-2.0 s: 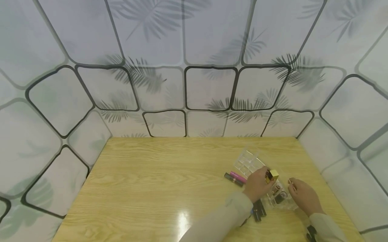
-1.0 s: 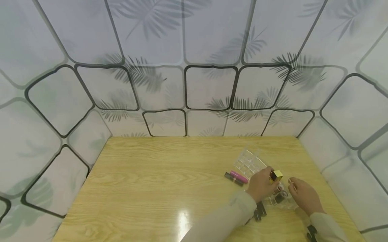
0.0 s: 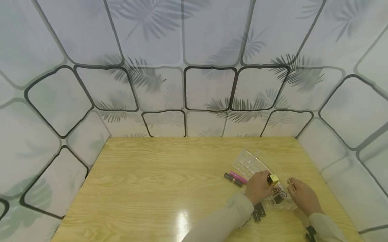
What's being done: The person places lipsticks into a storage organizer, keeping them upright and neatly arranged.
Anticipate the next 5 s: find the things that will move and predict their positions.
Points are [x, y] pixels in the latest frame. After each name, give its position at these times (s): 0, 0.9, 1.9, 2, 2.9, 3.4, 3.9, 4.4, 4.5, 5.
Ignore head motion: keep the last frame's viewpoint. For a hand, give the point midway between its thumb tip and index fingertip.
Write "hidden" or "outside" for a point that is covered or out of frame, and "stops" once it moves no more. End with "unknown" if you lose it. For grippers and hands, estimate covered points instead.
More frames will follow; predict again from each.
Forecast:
pink and blue gradient lipstick: [250, 210] [250, 210] [247, 201] [248, 201] [244, 198] [244, 197] [245, 196] [244, 196] [244, 195] [243, 188]
left hand: [270, 181] [252, 182] [247, 197] [247, 197] [241, 197] [241, 200] [240, 200] [239, 200] [239, 199] [242, 188]

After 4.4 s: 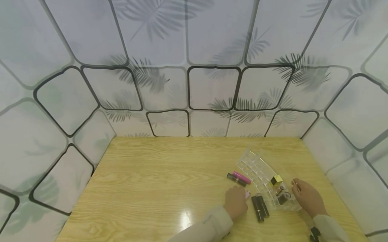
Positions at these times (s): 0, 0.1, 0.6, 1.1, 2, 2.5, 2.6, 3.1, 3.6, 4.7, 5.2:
pink and blue gradient lipstick: [247, 196] [247, 195] [246, 188] [246, 187] [249, 184] [256, 178] [258, 177] [266, 171] [270, 169] [269, 173] [269, 175]
left hand: [242, 200] [242, 199] [246, 188] [246, 186] [249, 183] [256, 177] [259, 175] [267, 170] [272, 169] [270, 173] [266, 173]

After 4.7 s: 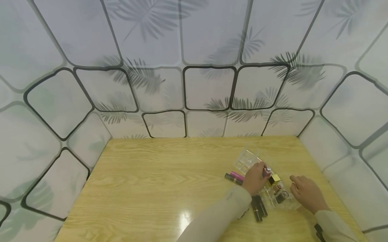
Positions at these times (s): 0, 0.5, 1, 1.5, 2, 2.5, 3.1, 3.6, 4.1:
black lipstick with thin gold band: [256, 209] [256, 209] [256, 209] [258, 212] [259, 215] [260, 214] [256, 208] [254, 204] [253, 201]
left hand: [267, 173] [264, 173] [259, 191] [257, 202] [258, 203] [257, 203] [254, 203] [255, 206] [251, 205]

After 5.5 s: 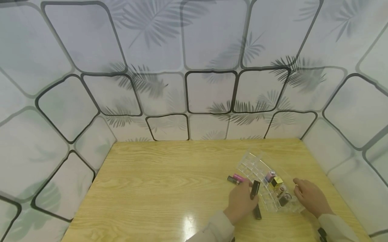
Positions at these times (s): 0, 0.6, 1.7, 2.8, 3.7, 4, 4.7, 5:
black lipstick with thin gold band: [255, 190] [255, 183] [266, 166] [265, 169] stops
left hand: [254, 190] [255, 182] [267, 168] [263, 171] [259, 189] [261, 200] [258, 204] [257, 203]

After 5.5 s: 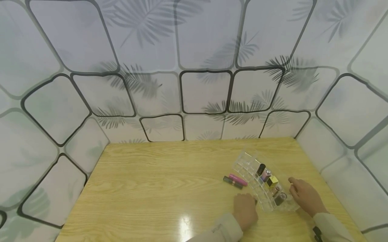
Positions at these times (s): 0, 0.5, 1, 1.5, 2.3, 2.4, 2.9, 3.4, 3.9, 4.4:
dark lipstick with shiny round top: [256, 201] [254, 200] [254, 191] [253, 183] [250, 174] [250, 173] [251, 160] [256, 159] stops
left hand: [250, 210] [249, 206] [252, 194] [253, 184] [250, 175] [250, 173] [252, 161] [256, 160] stops

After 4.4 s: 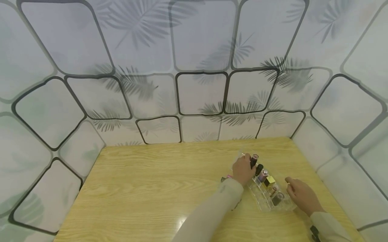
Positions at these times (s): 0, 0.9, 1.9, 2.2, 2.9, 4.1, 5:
slim black lipstick with gold middle: [222, 179] [222, 179] [222, 179] [222, 179] [232, 183] [231, 175] [226, 157]
left hand: [252, 163] [250, 166] [236, 170] [231, 176] [231, 182] [235, 180] [238, 165]

